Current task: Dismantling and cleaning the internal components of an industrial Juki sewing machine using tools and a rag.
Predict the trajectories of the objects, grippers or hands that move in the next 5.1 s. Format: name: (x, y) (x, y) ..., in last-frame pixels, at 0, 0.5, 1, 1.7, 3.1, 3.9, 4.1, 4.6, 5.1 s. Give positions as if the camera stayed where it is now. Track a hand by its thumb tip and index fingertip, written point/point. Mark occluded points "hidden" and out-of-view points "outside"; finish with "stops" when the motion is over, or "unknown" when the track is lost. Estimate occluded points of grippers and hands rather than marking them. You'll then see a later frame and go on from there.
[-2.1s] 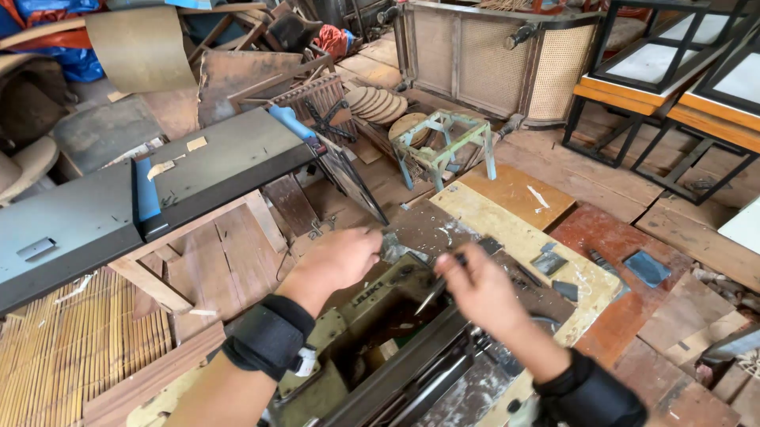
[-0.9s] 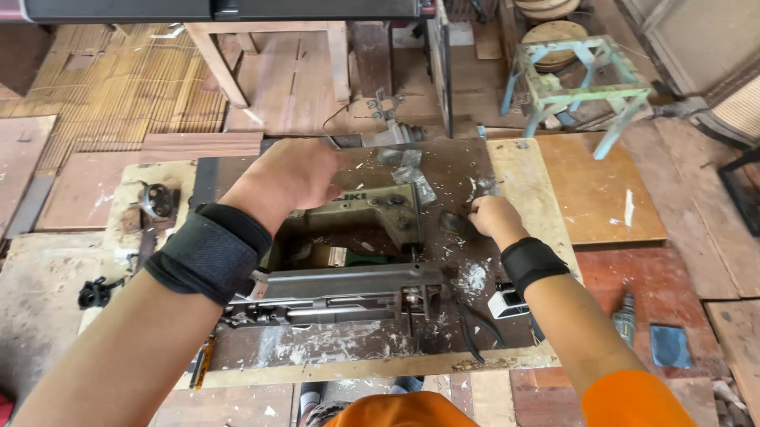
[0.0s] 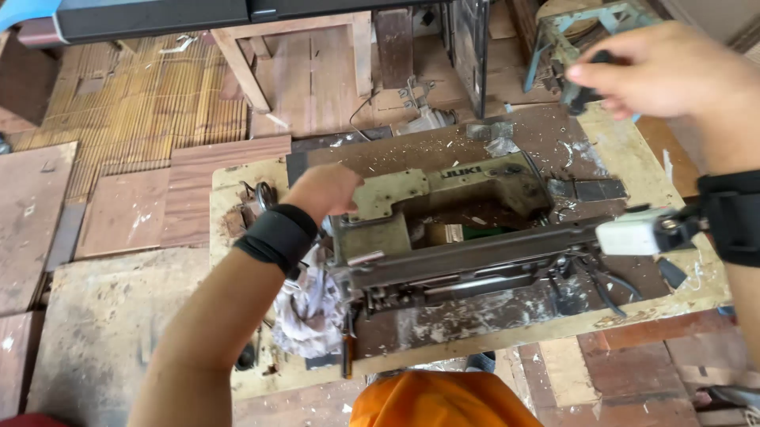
black-handled screwdriver: (582, 93) (354, 196) (344, 196) (346, 197) (348, 193) (344, 190) (348, 187) (346, 186) hidden
left hand: (354, 211)/(358, 183) (342, 226)/(352, 200) (351, 223)/(354, 209) (348, 212)/(357, 212) (350, 211)/(358, 210) (357, 212)/(353, 209) (360, 206)/(351, 204) (355, 202)/(345, 200) (360, 213)/(354, 211)
right hand: (573, 75)/(582, 75) (348, 186)/(362, 185) (333, 181)/(365, 188) (331, 181)/(371, 180) (331, 176)/(370, 177) (328, 174)/(365, 171) (332, 168)/(367, 173) (331, 167)/(363, 164) (326, 177)/(352, 180)

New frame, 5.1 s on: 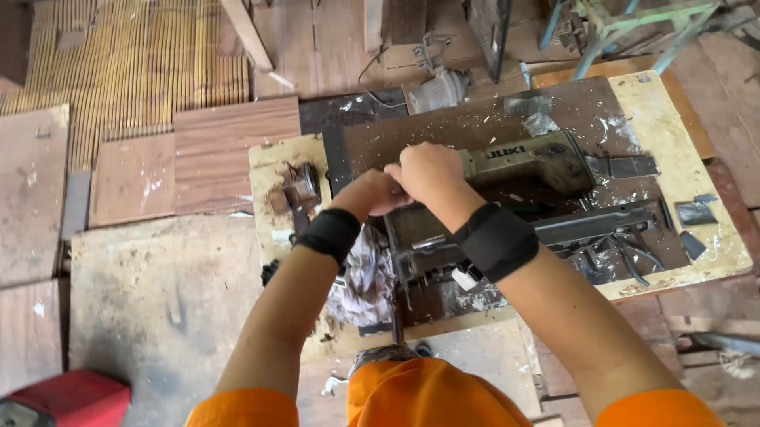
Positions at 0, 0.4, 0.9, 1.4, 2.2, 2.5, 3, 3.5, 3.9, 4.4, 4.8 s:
black-handled screwdriver: hidden hidden hidden (412, 172) (410, 164) (401, 164) (405, 177) (402, 179) (397, 179) stops
left hand: (411, 198)/(402, 195) (412, 195)/(405, 191) (408, 183)/(408, 171) (414, 189)/(416, 173) (415, 191)/(411, 175) (409, 188)/(405, 176) (416, 193)/(417, 178) (414, 193)/(414, 179) (412, 192)/(412, 179) stops
right hand: (389, 167)/(412, 170) (389, 168)/(409, 170) (395, 166)/(416, 166) (410, 175)/(414, 164) (395, 171)/(411, 156) (393, 168)/(401, 156) (406, 172)/(411, 164) (402, 171)/(408, 158) (400, 169)/(411, 163) (393, 167)/(404, 161) (395, 166)/(404, 160)

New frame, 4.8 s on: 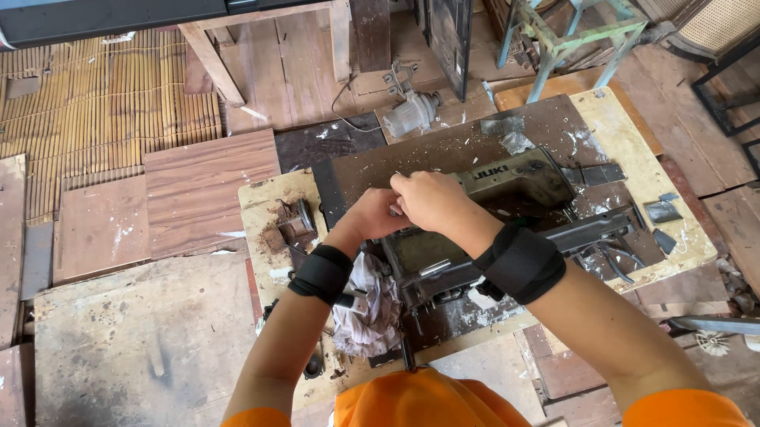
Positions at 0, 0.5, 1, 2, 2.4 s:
black-handled screwdriver: (395, 209) (395, 210) (416, 205) (463, 195) (521, 196)
right hand: (398, 198)/(405, 191) (394, 201)/(403, 187) (399, 199)/(408, 185) (475, 187)/(476, 180) (518, 192)/(528, 184)

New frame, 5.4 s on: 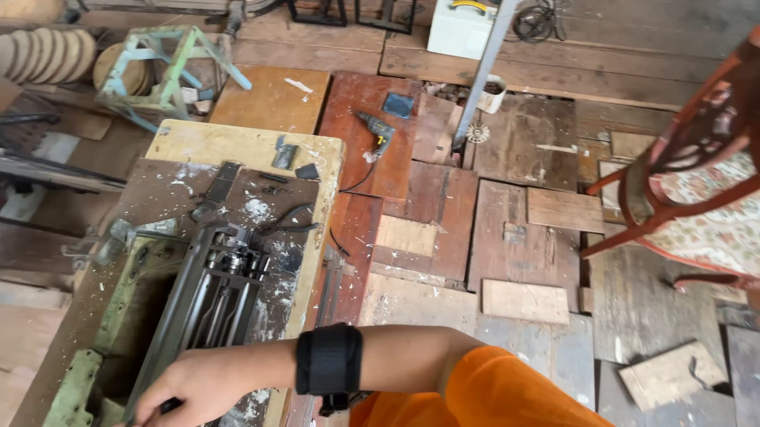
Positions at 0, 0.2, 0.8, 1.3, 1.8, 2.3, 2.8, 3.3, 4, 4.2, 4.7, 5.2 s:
black-handled screwdriver: (166, 406) (201, 383) (226, 221) (212, 197) (192, 185) (160, 169) (86, 424) outside outside outside outside outside
right hand: outside (206, 405)/(197, 401) (220, 226)/(224, 219) (213, 199)/(211, 197) (197, 186)/(198, 185) (106, 173)/(117, 178) (71, 426)/(78, 404) outside outside outside outside outside

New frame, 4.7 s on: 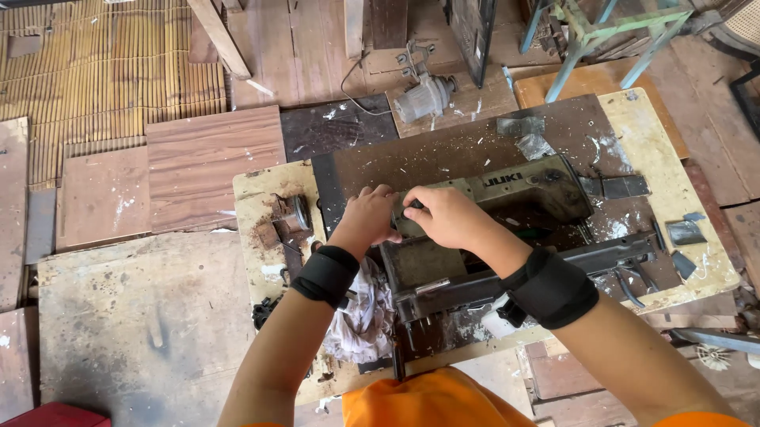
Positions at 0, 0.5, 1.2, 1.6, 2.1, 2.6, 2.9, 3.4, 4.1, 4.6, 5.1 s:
left hand: (397, 243)/(397, 196) (399, 241)/(402, 208) (398, 240)/(397, 210) (401, 216)/(409, 175) (401, 201)/(398, 193) (410, 204)/(403, 189) (408, 200)/(399, 189) (399, 205)/(392, 193) (404, 203)/(395, 189) (401, 204)/(398, 191) (410, 203)/(401, 191)
right hand: (406, 213)/(408, 201) (403, 208)/(406, 198) (396, 196)/(402, 191) (398, 190)/(416, 185) (393, 186)/(399, 147) (386, 184)/(418, 189) (390, 187)/(410, 185) (394, 194)/(407, 184) (390, 191)/(406, 178) stops

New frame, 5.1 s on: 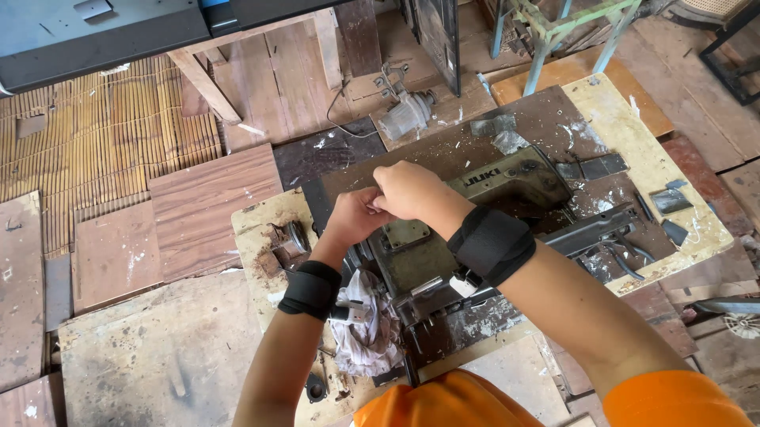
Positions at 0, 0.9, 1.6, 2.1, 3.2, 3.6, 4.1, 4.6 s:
left hand: (394, 214)/(385, 203) (394, 217)/(382, 205) (390, 217)/(383, 209) (382, 232)/(380, 220) (389, 235)/(390, 228) (392, 232)/(383, 231) (396, 235)/(380, 229) (390, 233)/(382, 231)
right hand: (378, 203)/(386, 187) (376, 207)/(384, 196) (373, 207)/(377, 192) (384, 206)/(383, 197) (386, 184)/(380, 183) stops

